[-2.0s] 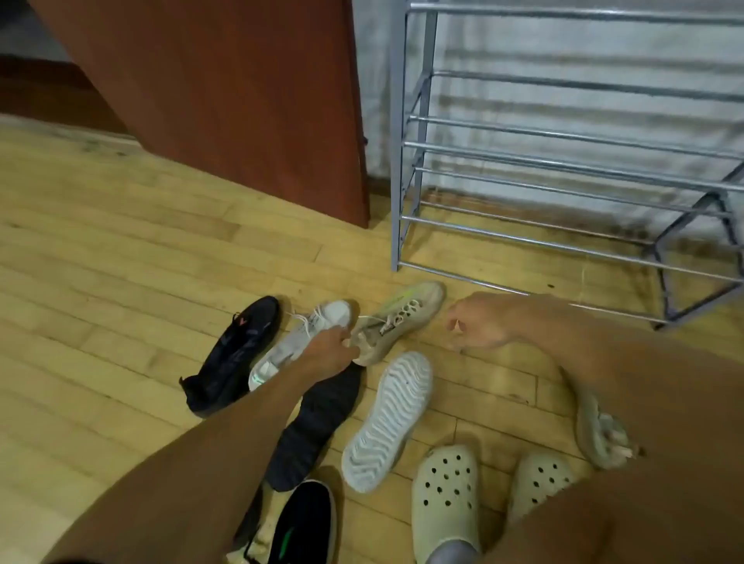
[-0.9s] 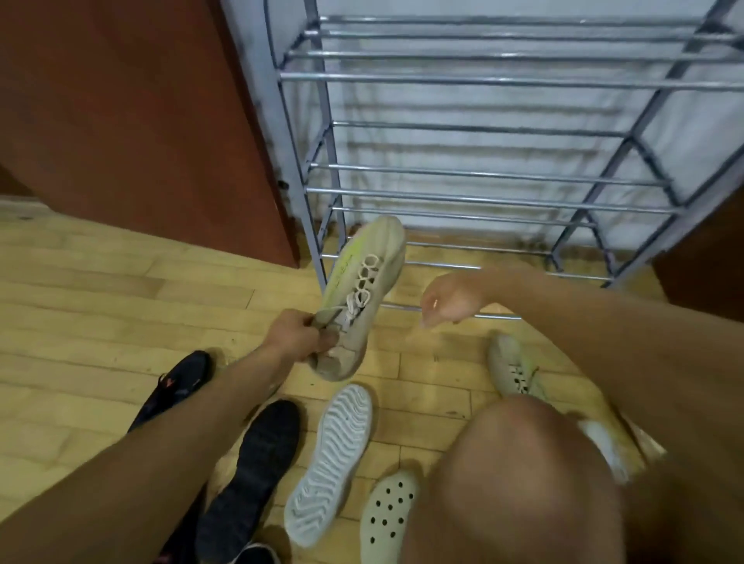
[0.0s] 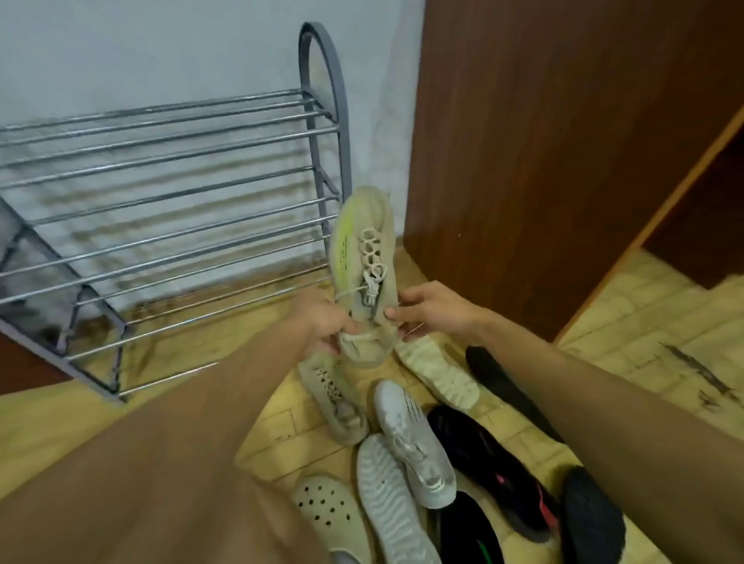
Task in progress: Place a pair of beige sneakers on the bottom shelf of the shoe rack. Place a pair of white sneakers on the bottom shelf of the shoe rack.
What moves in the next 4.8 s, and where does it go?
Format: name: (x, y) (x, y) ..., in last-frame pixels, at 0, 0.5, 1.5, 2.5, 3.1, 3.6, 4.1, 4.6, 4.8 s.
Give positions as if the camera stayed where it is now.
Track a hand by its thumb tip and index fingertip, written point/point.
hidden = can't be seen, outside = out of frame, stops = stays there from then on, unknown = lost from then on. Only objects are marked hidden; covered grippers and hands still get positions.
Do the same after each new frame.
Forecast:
beige sneaker: (365, 273) (332, 351) (304, 384) (287, 297) stops
beige sneaker: (332, 395) (338, 388) (348, 375) (321, 288) stops
left hand: (367, 331)/(359, 321) (331, 386)/(318, 381) (313, 413)/(298, 411) (287, 314)/(281, 318) (293, 309)/(281, 315) (383, 373)/(387, 373) (387, 436)/(391, 435) (395, 446)/(396, 443) (393, 443)/(399, 446)
right hand: (385, 314)/(380, 314) (377, 386)/(385, 384) (357, 402)/(371, 380) (327, 311)/(333, 307) (340, 318)/(344, 313) (438, 378)/(442, 380) (418, 466)/(443, 458) (413, 475)/(436, 467) (429, 470)/(445, 467)

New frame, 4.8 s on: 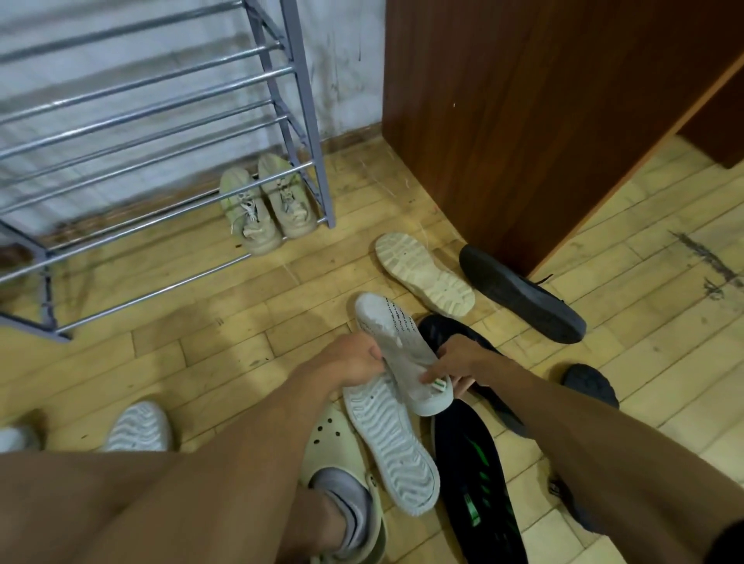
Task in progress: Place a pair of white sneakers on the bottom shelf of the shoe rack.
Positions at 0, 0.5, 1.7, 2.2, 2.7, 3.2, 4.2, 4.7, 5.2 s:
white knit sneaker with green tag: (402, 352) (304, 169) outside (96, 404) (152, 409) (105, 407) (171, 256) (153, 245) (148, 256)
white knit sneaker with green tag: (15, 440) (15, 440) (15, 440) outside (10, 514) outside (100, 257) (94, 258) (90, 276)
left hand: (379, 363)/(385, 365) (297, 219)/(295, 222) outside outside outside outside (93, 282)/(98, 291) (86, 282)/(93, 289) (41, 348)/(24, 349)
right hand: (420, 385)/(437, 379) (331, 232)/(328, 212) outside (41, 471)/(57, 446) (120, 463)/(131, 441) (65, 476)/(97, 456) (170, 275)/(181, 279) (155, 258)/(175, 267) (97, 306)/(117, 300)

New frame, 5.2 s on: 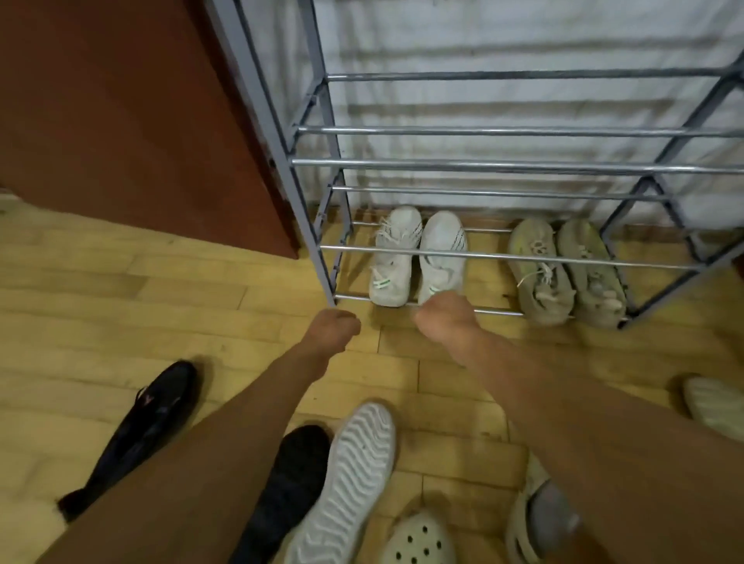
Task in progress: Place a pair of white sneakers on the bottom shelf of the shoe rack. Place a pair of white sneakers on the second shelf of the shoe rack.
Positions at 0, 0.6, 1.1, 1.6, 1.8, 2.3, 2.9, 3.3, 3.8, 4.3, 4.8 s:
white sneaker with wavy sole: (345, 483) (345, 483) (354, 473) (345, 454) (330, 398) (354, 256) (464, 128) (627, 140) (686, 325) (572, 421) (580, 426)
left hand: (361, 326)/(355, 323) outside outside/(298, 558) outside/(292, 539) (301, 545)/(263, 517) (216, 550)/(196, 437) unknown
right hand: (421, 314)/(426, 312) (349, 473)/(348, 469) (359, 475)/(358, 465) (364, 482)/(372, 483) (292, 468)/(330, 449) (280, 430)/(317, 354) unknown

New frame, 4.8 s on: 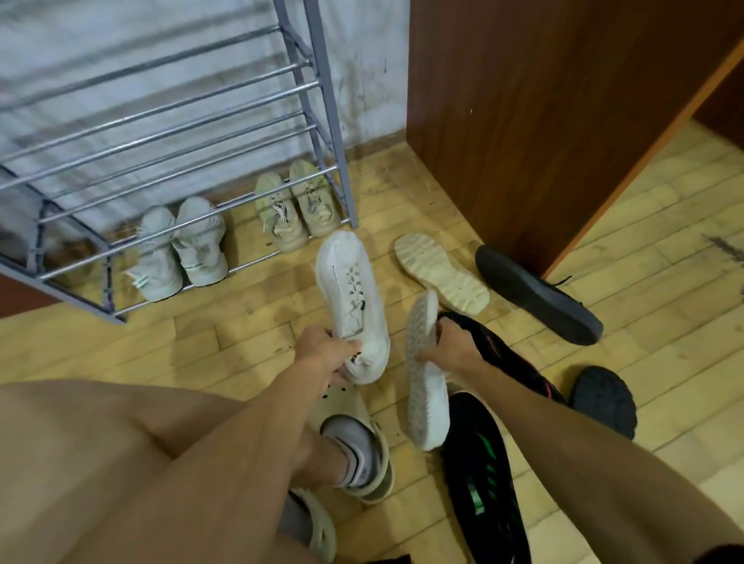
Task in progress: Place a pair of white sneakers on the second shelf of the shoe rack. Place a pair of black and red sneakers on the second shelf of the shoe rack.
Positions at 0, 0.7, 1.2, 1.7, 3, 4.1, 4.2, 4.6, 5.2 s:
white sneaker with wavy sole: (352, 306) (356, 315) (344, 321) (344, 297) (244, 157) stops
white sneaker with wavy sole: (425, 370) (403, 333) (402, 332) (401, 304) (288, 145) (293, 149) stops
black and red sneaker: (502, 358) (502, 358) (502, 358) (502, 358) (502, 358) (502, 358) (502, 358) (490, 360) (473, 342)
left hand: (364, 348)/(352, 346) (364, 356)/(349, 352) (352, 359)/(339, 359) (360, 337)/(349, 337) (238, 167)/(235, 168) (403, 293)/(407, 289) (409, 305)/(413, 302) (410, 334)/(414, 336) (420, 330)/(422, 329)
right hand: (414, 355)/(434, 336) (459, 346)/(463, 353) (402, 380)/(429, 356) (420, 352)/(430, 334) (299, 165)/(304, 160) (466, 276)/(469, 282) (480, 291)/(490, 295) (496, 383)/(507, 336) (486, 343)/(491, 328)

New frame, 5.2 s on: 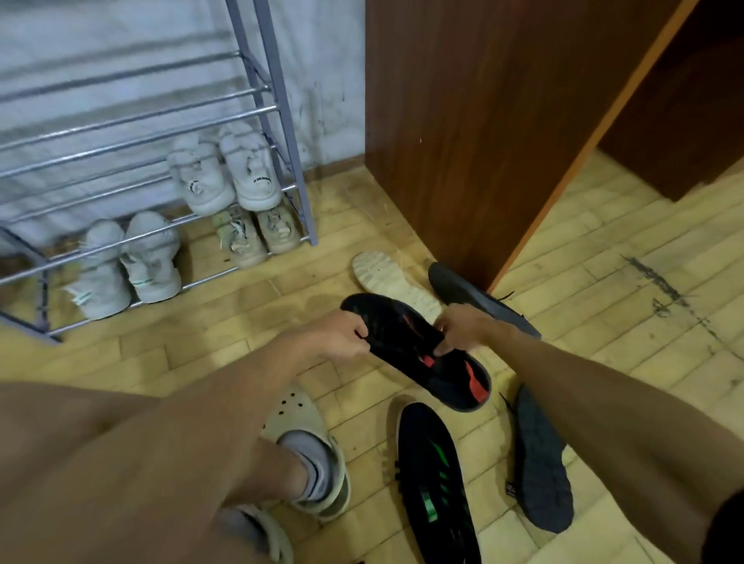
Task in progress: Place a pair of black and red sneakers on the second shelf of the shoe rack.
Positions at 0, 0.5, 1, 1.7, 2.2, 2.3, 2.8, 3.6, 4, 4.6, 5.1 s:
black and red sneaker: (416, 351) (162, 120) hidden outside outside outside outside outside outside (59, 225) (95, 211)
black and red sneaker: hidden hidden hidden outside outside outside outside outside outside outside (26, 225)
left hand: (369, 342)/(372, 342) (222, 186)/(228, 186) outside outside outside outside outside outside outside outside (2, 252)/(6, 249)
right hand: (433, 354)/(439, 340) (241, 158)/(243, 154) outside outside outside/(14, 509) outside/(19, 520) outside/(4, 544) outside outside (74, 252)/(85, 253) (100, 232)/(106, 230)

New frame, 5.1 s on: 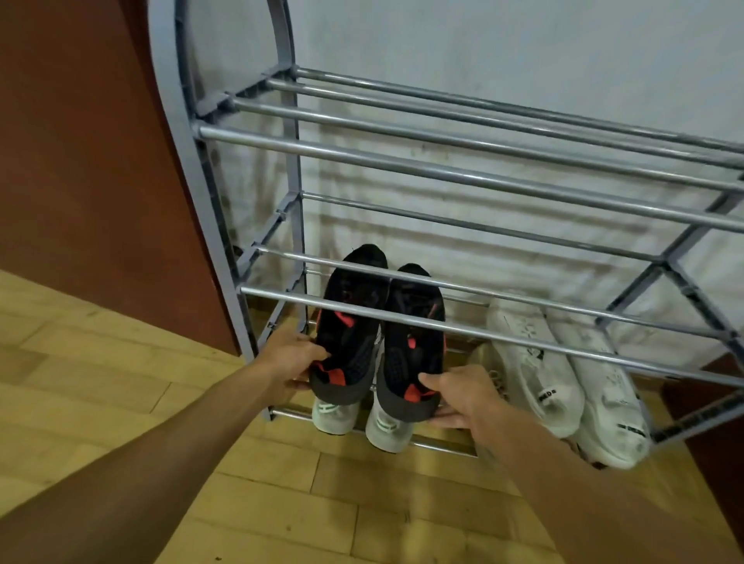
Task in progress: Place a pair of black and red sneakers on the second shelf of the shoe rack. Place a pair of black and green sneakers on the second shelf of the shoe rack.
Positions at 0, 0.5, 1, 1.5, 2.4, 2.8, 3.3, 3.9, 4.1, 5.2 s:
left hand: (328, 356)/(332, 354) (320, 355)/(313, 350) outside outside outside outside unknown
right hand: (416, 380)/(423, 383) (422, 404)/(431, 405) outside outside outside outside unknown

